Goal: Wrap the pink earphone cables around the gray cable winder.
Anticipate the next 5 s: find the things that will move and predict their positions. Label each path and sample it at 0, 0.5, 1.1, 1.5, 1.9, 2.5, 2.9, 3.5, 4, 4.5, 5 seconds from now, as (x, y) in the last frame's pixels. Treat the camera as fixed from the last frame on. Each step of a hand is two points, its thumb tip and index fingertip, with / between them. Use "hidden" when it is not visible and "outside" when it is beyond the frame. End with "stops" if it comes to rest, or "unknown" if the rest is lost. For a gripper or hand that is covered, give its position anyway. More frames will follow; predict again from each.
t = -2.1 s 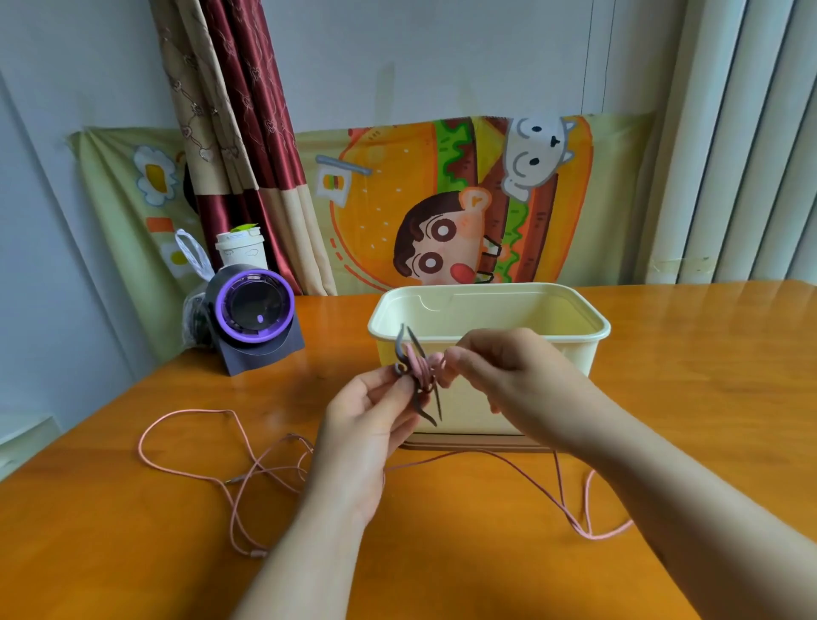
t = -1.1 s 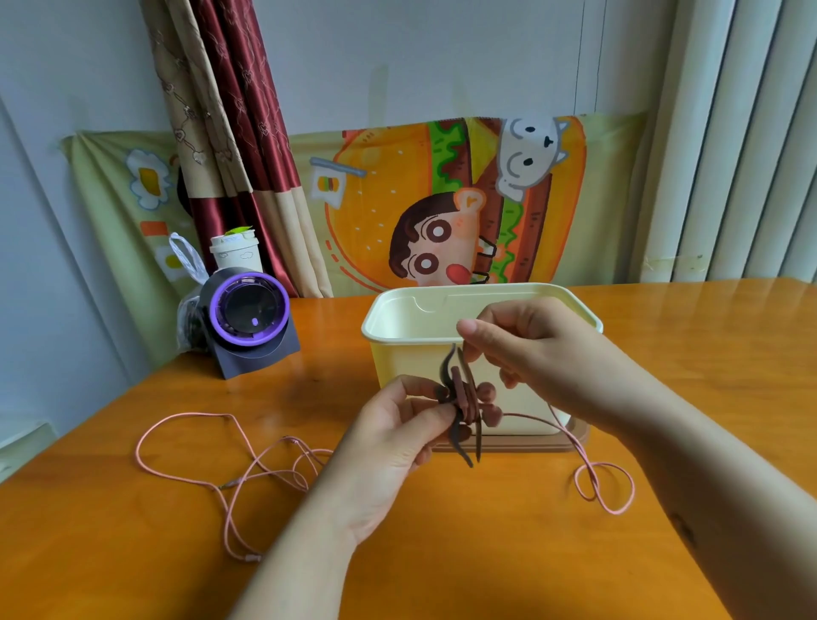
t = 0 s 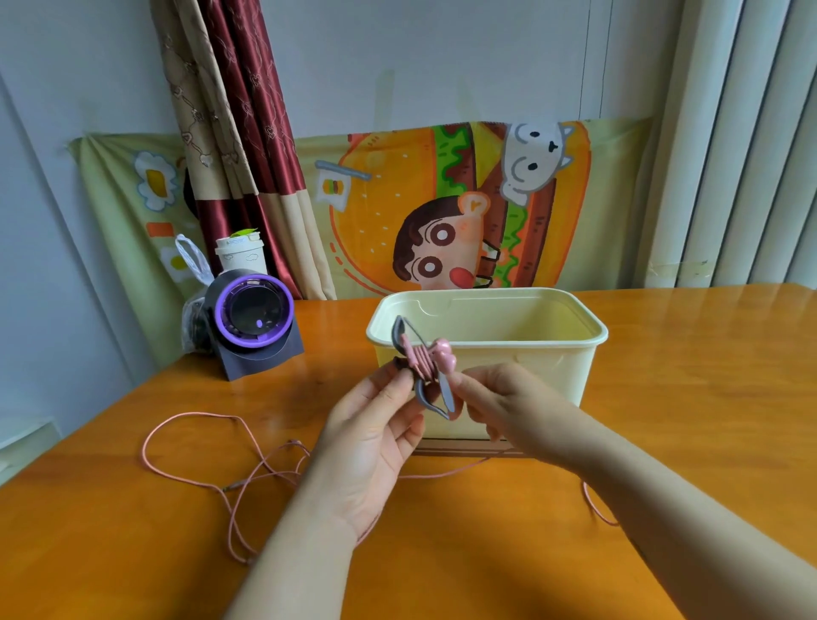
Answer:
gray cable winder: (423, 368) (404, 372) (466, 421) (473, 433) (413, 359) (293, 379) (257, 383) (216, 388) (77, 363) (267, 130) (346, 120)
pink earphones with cable: (430, 360) (413, 364) (477, 417) (484, 432) (413, 349) (292, 368) (259, 373) (209, 379) (121, 331) (324, 145) (358, 27)
left hand: (413, 380)/(422, 357) (400, 379)/(409, 364) (452, 416)/(459, 399) (468, 424)/(471, 407) (403, 370)/(417, 342) (291, 379)/(300, 372) (254, 380)/(266, 374) (212, 383)/(220, 381) (74, 355)/(94, 346) (266, 148)/(279, 89) (318, 128)/(348, 83)
right hand: (441, 371)/(451, 420) (439, 409)/(435, 436) (458, 366)/(485, 373) (480, 356)/(504, 370) (444, 366)/(452, 429) (451, 405)/(454, 436) unknown

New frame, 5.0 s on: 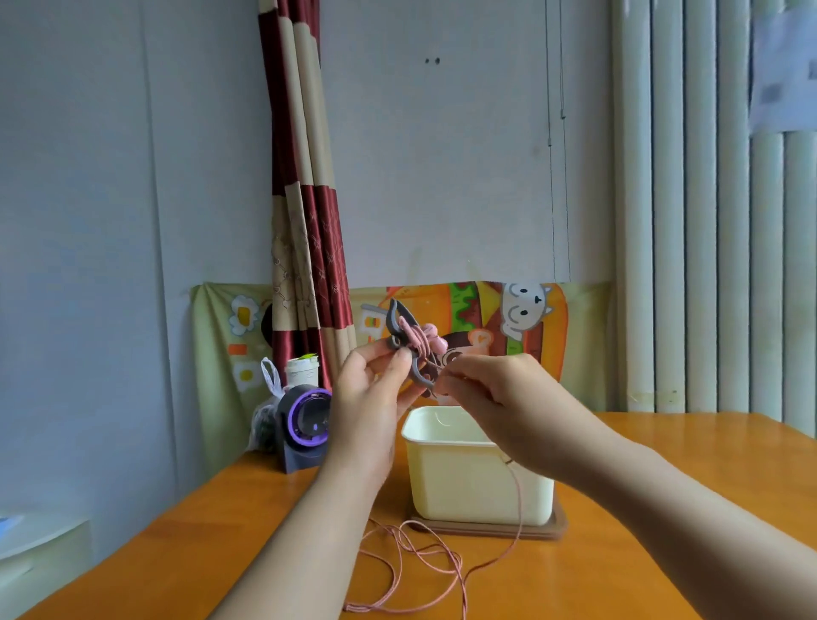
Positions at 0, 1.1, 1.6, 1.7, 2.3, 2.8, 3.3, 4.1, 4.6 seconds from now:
gray cable winder: (412, 345) (455, 372) (433, 390) (434, 392) (483, 441) (478, 419) (413, 409) (472, 462) (460, 414)
pink earphones with cable: (423, 341) (462, 362) (440, 381) (441, 384) (493, 440) (486, 416) (417, 401) (482, 460) (463, 405)
left hand: (404, 349)/(413, 332) (451, 379)/(458, 363) (426, 392)/(441, 385) (427, 394)/(440, 382) (478, 440)/(479, 426) (468, 430)/(477, 406) (409, 417)/(416, 405) (461, 456)/(465, 443) (456, 419)/(463, 400)
right hand: (438, 372)/(446, 398) (453, 383)/(449, 425) (463, 411)/(456, 413) (460, 417)/(456, 423) (467, 362)/(493, 383) (464, 404)/(461, 437) (459, 446)/(450, 458) (461, 402)/(502, 408) (463, 417)/(466, 469)

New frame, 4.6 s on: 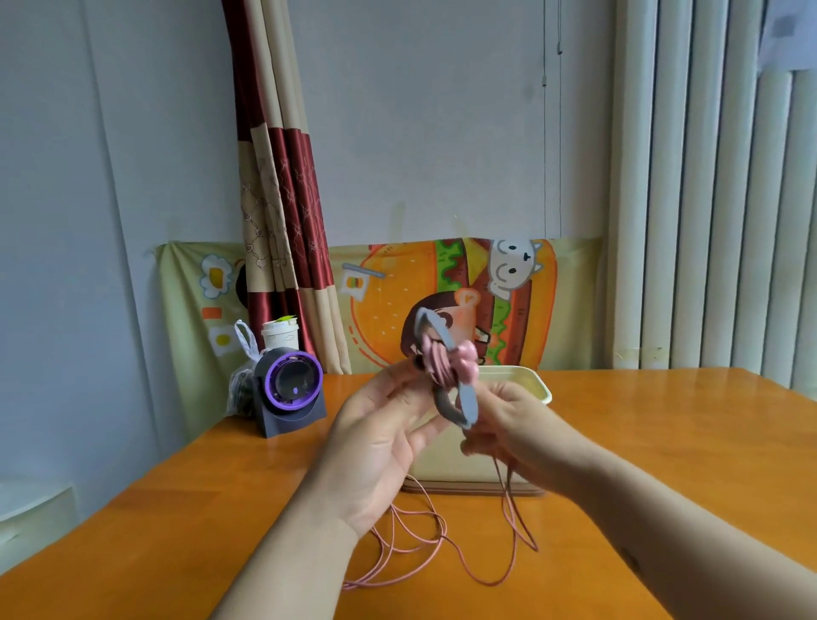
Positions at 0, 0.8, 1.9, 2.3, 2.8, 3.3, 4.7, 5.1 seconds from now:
gray cable winder: (446, 371) (311, 361) (386, 343) (409, 354) (455, 396) (454, 383) (449, 430) (441, 384)
pink earphones with cable: (449, 362) (310, 352) (391, 334) (418, 348) (467, 395) (462, 380) (459, 434) (442, 376)
left hand: (441, 377)/(450, 356) (311, 363)/(316, 354) (378, 345)/(390, 333) (401, 355)/(404, 342) (445, 391)/(452, 375) (441, 386)/(453, 362) (438, 423)/(449, 413) (430, 400)/(447, 373)
right hand: (449, 375)/(453, 432) (538, 444)/(549, 464) (430, 373)/(430, 384) (443, 342)/(439, 355) (450, 327)/(478, 343) (449, 350)/(454, 401) (465, 361)/(506, 369) (450, 369)/(442, 424)

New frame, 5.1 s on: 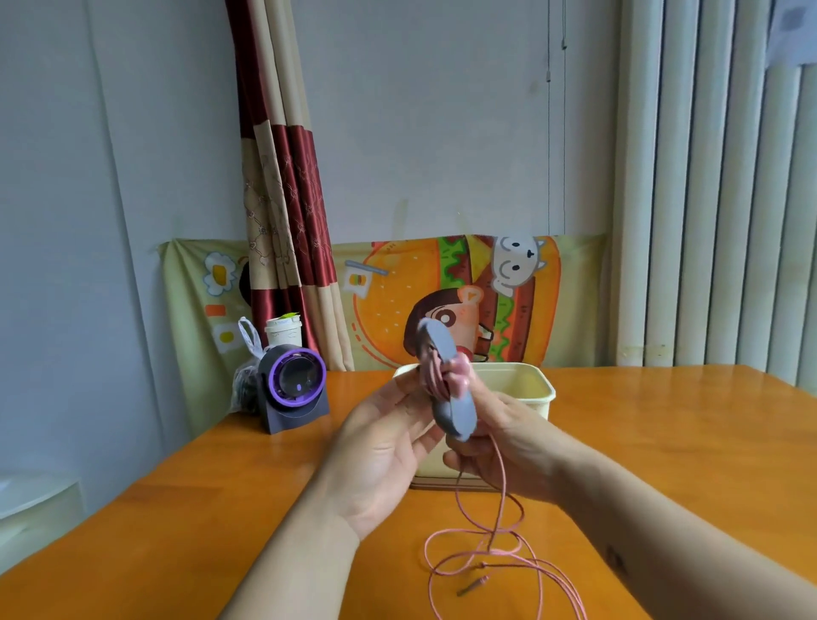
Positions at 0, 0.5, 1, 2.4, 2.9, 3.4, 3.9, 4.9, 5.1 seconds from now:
gray cable winder: (446, 380) (331, 354) (278, 341) (339, 323) (389, 328) (412, 356) (472, 410) (425, 388) (450, 404)
pink earphones with cable: (447, 372) (328, 348) (280, 331) (341, 314) (394, 321) (422, 351) (483, 410) (432, 385) (458, 404)
left hand: (435, 396)/(452, 369) (334, 358)/(345, 347) (286, 347)/(295, 335) (344, 332)/(344, 321) (385, 341)/(390, 323) (404, 361)/(408, 348) (459, 405)/(468, 393) (416, 387)/(418, 374) (443, 400)/(445, 389)
right hand: (455, 365)/(447, 420) (490, 416)/(484, 441) (564, 455)/(570, 466) (486, 420)/(507, 429) (416, 395)/(406, 408) (435, 375)/(441, 404) (474, 303)/(490, 341) (433, 384)/(449, 414) (444, 355)/(483, 385)

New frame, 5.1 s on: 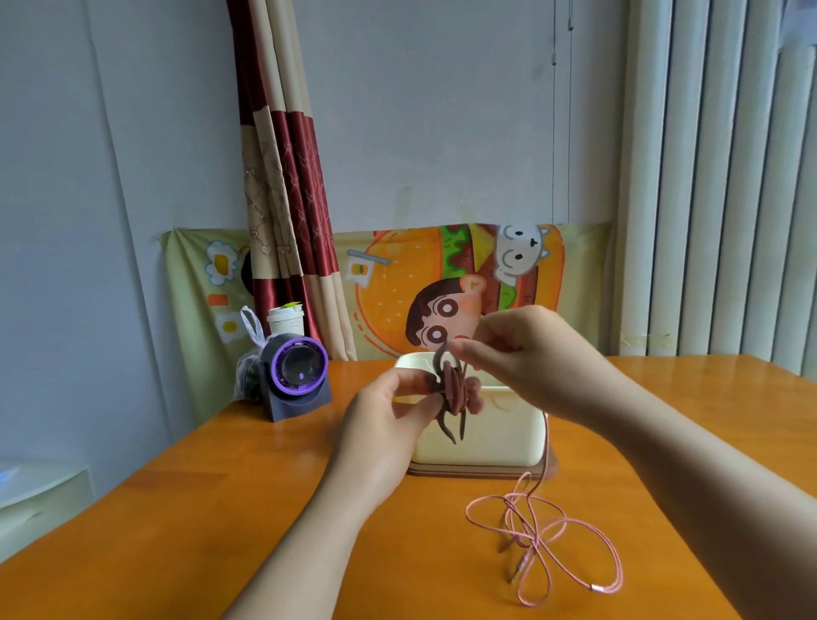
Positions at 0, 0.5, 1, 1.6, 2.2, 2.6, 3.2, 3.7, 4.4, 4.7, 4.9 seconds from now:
gray cable winder: (451, 391) (479, 413) (392, 319) (462, 368) (471, 344) (415, 301) (453, 388) (482, 373) (417, 332) (459, 395) (463, 384)
pink earphones with cable: (458, 390) (488, 415) (396, 312) (474, 369) (481, 343) (419, 291) (463, 386) (492, 374) (429, 330) (469, 395) (475, 384)
left hand: (444, 387)/(446, 376) (473, 409)/(476, 391) (389, 331)/(395, 320) (453, 364)/(459, 349) (463, 340)/(474, 325) (413, 305)/(420, 295) (445, 383)/(451, 371) (480, 378)/(482, 349) (412, 335)/(411, 322) (449, 388)/(459, 377) (458, 385)/(467, 363)
right hand: (444, 341)/(484, 371) (457, 324)/(496, 364) (445, 366)/(440, 401) (459, 310)/(492, 328) (465, 255)/(471, 310) (446, 332)/(451, 383) (457, 333)/(522, 343) (471, 296)/(480, 349) (445, 327)/(469, 363) (448, 323)/(505, 345) (464, 296)/(503, 336)

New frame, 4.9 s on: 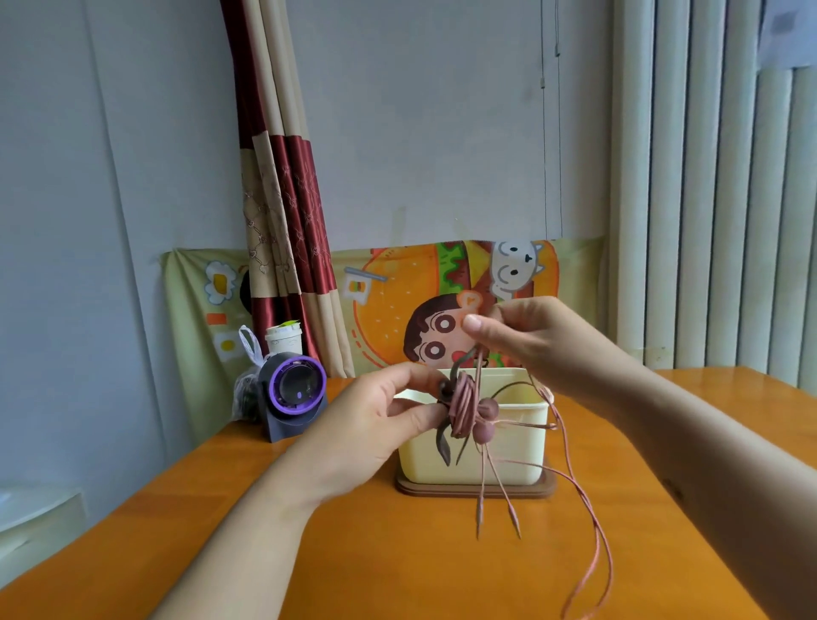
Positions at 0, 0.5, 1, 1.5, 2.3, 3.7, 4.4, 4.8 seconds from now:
gray cable winder: (457, 407) (395, 345) (392, 364) (457, 441) (438, 371) (269, 330) (374, 315) (378, 330)
pink earphones with cable: (468, 407) (399, 337) (398, 357) (464, 446) (441, 363) (281, 325) (379, 310) (379, 322)
left hand: (452, 408)/(461, 385) (398, 354)/(402, 342) (390, 371)/(395, 360) (444, 436)/(454, 427) (441, 389)/(450, 357) (271, 352)/(258, 341) (368, 326)/(380, 310) (374, 338)/(380, 327)
right hand: (456, 321)/(495, 359) (430, 385)/(441, 423) (454, 400)/(445, 413) (473, 409)/(479, 396) (448, 421)/(451, 441) (581, 424)/(578, 417) (390, 383)/(367, 395) (438, 371)/(431, 388)

